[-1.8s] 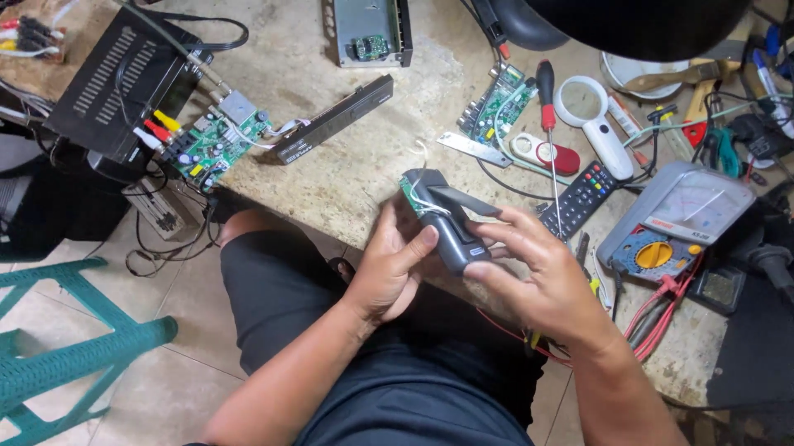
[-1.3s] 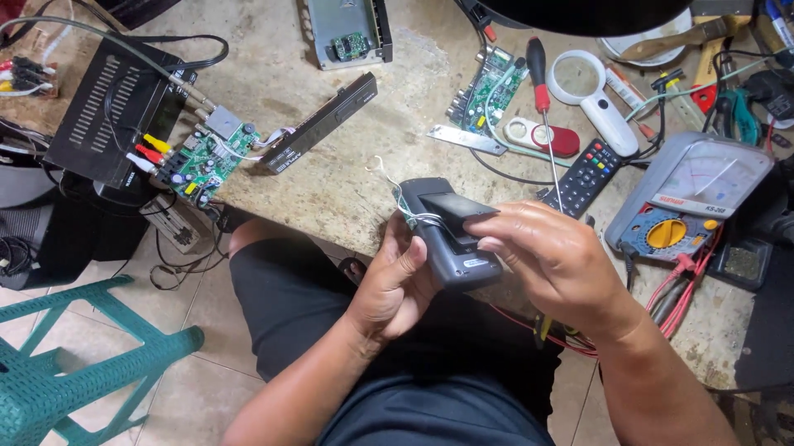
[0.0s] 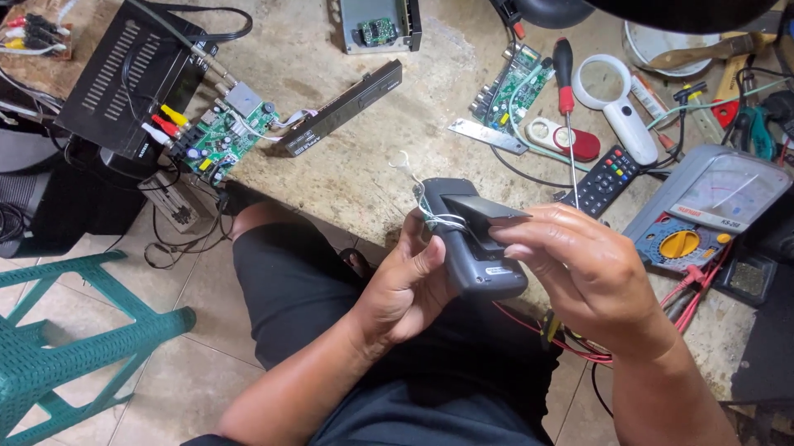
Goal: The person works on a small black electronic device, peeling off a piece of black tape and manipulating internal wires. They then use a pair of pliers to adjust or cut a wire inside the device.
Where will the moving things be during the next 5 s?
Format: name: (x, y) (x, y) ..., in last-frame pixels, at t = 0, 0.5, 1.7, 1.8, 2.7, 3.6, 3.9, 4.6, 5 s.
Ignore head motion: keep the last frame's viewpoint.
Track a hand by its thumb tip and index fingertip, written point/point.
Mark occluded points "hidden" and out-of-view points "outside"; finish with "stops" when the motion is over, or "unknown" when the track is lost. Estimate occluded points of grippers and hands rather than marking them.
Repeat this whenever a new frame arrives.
black handheld device with flip stand: (469, 240) (472, 242) (485, 247) (480, 247) (464, 234) (439, 242) (436, 242) (427, 244) (424, 243)
small black battery cover with white wires: (478, 232) (480, 234) (500, 247) (496, 249) (479, 219) (458, 236) (451, 236) (445, 242) (435, 258)
left hand: (440, 241)/(439, 208) (441, 243)/(446, 208) (462, 254)/(461, 206) (458, 255)/(458, 205) (450, 234)/(448, 198) (428, 255)/(405, 199) (402, 242)/(410, 222) (392, 184)/(403, 178) (403, 198)/(387, 156)
right hand: (513, 253)/(500, 234) (517, 261)/(492, 234) (525, 276)/(513, 251) (511, 285)/(506, 254) (503, 223)/(490, 214) (474, 249)/(465, 231) (465, 244)/(457, 225) (460, 255)/(451, 235) (437, 267)/(438, 249)

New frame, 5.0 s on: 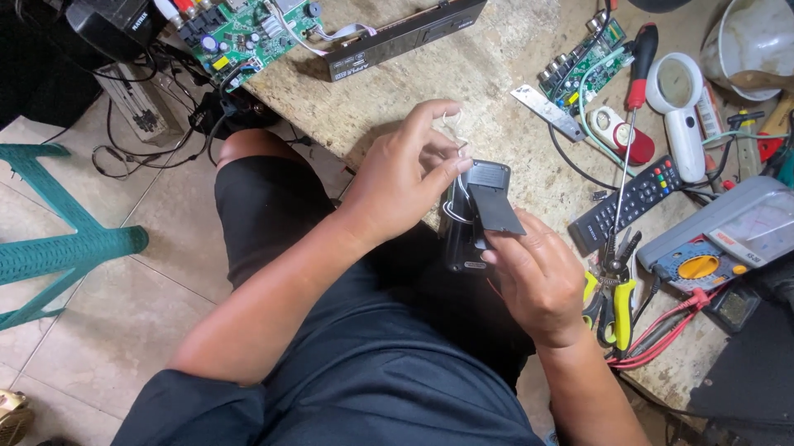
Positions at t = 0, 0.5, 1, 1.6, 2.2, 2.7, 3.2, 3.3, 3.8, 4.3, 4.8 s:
black handheld device with flip stand: (475, 217) (475, 217) (475, 220) (481, 215) (482, 212) (489, 172) (485, 165) (486, 165) (488, 166) (491, 170) (483, 172)
small black battery cover with white wires: (484, 235) (484, 235) (497, 234) (507, 224) (510, 219) (516, 183) (508, 167) (509, 167) (502, 169) (515, 161) (511, 154)
left hand: (463, 161)/(456, 108) (444, 187)/(456, 193) (454, 297)/(494, 173) (469, 279)/(500, 160) (475, 277)/(493, 158) (489, 225)/(494, 113) (472, 194)/(467, 140) (466, 167)/(465, 145) (455, 156)/(457, 144) (454, 157)/(454, 139) (511, 175)/(511, 117)
right hand: (483, 246)/(488, 227) (490, 246)/(494, 227) (505, 253)/(508, 230) (522, 242)/(521, 216) (525, 238)/(534, 215) (505, 189)/(523, 178) (501, 173)/(511, 150) (505, 171)/(513, 151) (493, 181)/(503, 157) (519, 186)/(536, 160) (513, 185)/(527, 168)

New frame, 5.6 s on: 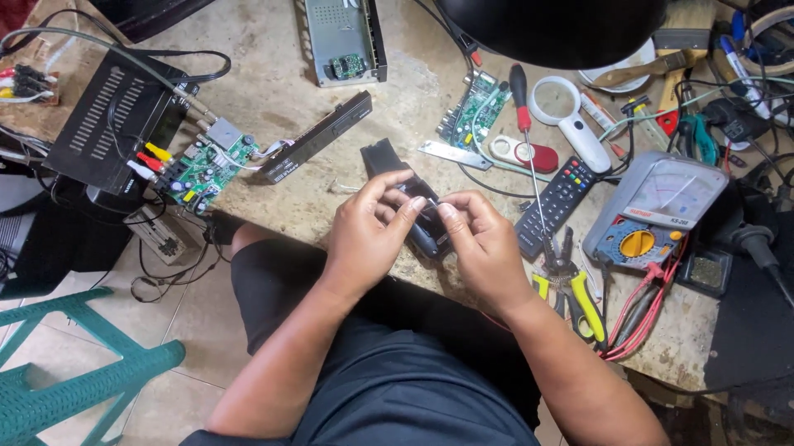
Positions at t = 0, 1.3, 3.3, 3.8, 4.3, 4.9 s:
small black battery cover with white wires: (419, 195) (399, 232) (395, 253) (382, 177) (366, 202) (373, 199)
left hand: (419, 201)/(410, 174) (421, 230)/(418, 214) (418, 242)/(404, 246) (405, 171)/(405, 165) (376, 198)/(391, 190) (365, 201)/(393, 185)
right hand: (448, 209)/(440, 204) (551, 317)/(551, 306) (709, 32)/(716, 40) unknown

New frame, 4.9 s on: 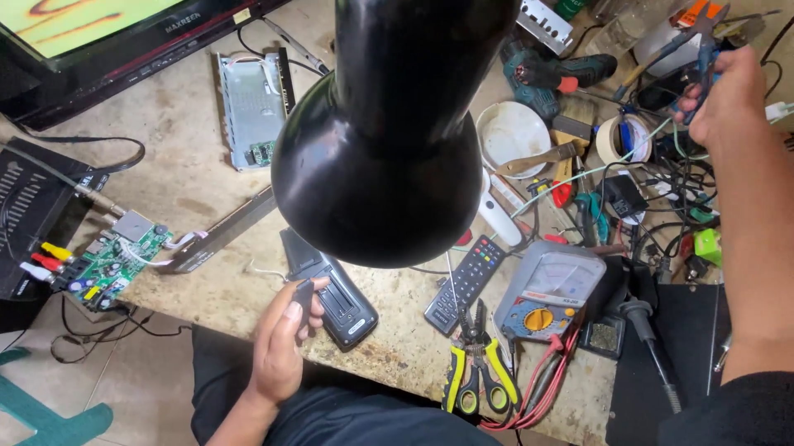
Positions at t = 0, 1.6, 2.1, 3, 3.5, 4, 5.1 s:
small black battery cover with white wires: (303, 301) (315, 317) (323, 313) (315, 314) (312, 317) (301, 314) (301, 317)
blue-handled cutting pliers: (705, 59) (557, 349) (397, 338) (390, 335) (388, 335) (400, 324) (383, 339)
left hand: (294, 307)/(325, 283) (340, 323)/(314, 293) (339, 316)/(322, 286) (333, 320)/(318, 284) (336, 319)/(315, 287) (322, 314)/(307, 284) (321, 323)/(305, 291)
right hand: (728, 53)/(706, 72) (575, 379)/(557, 381) (391, 356)/(419, 364) (382, 349)/(403, 352) (375, 349)/(393, 322) (398, 343)/(412, 331) (379, 396)/(391, 368)

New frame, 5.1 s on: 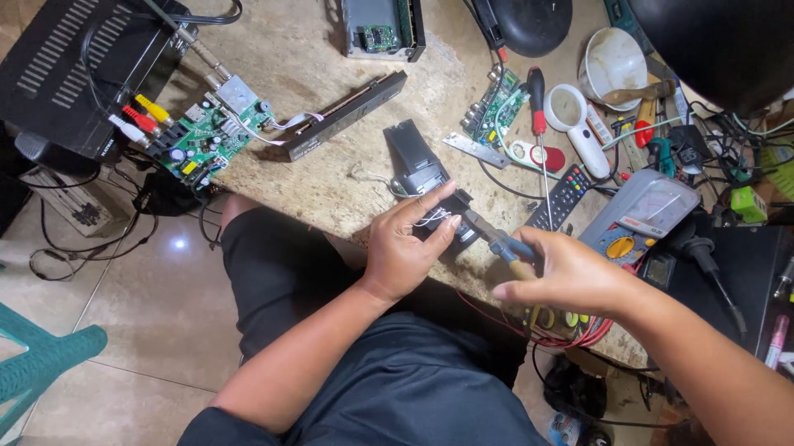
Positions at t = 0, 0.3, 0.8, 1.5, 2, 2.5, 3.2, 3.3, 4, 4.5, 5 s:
left hand: (459, 219)/(456, 180) (458, 216)/(454, 177) (456, 219)/(450, 177) (453, 223)/(450, 185) (453, 224)/(451, 190) (451, 219)/(447, 183) (451, 219)/(444, 192) (450, 219)/(443, 191) (441, 221)/(438, 182) (441, 221)/(435, 183) (445, 224)/(440, 188)
right hand: (504, 296)/(503, 275) (508, 282)/(491, 272) (522, 262)/(507, 281) (509, 271)/(502, 270) (510, 269)/(508, 244) (503, 259)/(507, 259) (499, 248)/(507, 260) (498, 251)/(506, 256) (501, 252)/(500, 232) (496, 253)/(498, 236) (498, 251)/(506, 247)

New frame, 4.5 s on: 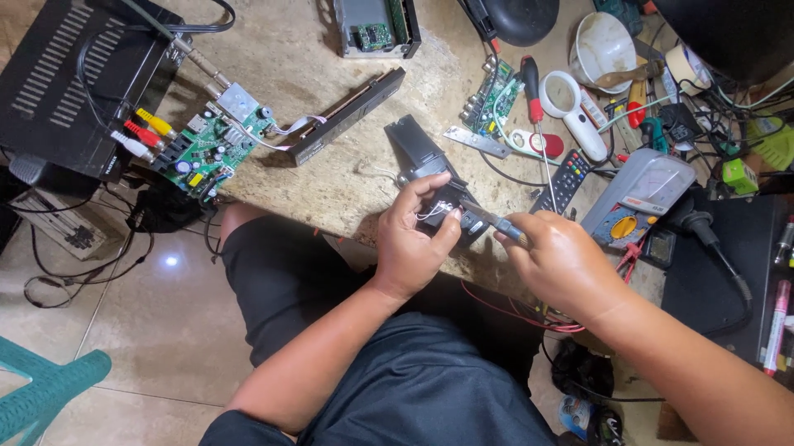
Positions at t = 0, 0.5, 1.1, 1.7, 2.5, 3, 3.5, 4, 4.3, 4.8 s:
blue-handled cutting pliers: (505, 227) (507, 223) (510, 220) (548, 226) (517, 233) (511, 228) (516, 229) (516, 224) (511, 220) (530, 234)
right hand: (507, 240)/(506, 223) (508, 238)/(515, 234) (512, 237)/(519, 230) (538, 258)/(511, 225) (516, 256)/(506, 229) (510, 244)/(497, 213) (516, 245)/(522, 237) (509, 231)/(524, 238) (515, 232)/(519, 221) (533, 275)/(522, 237)

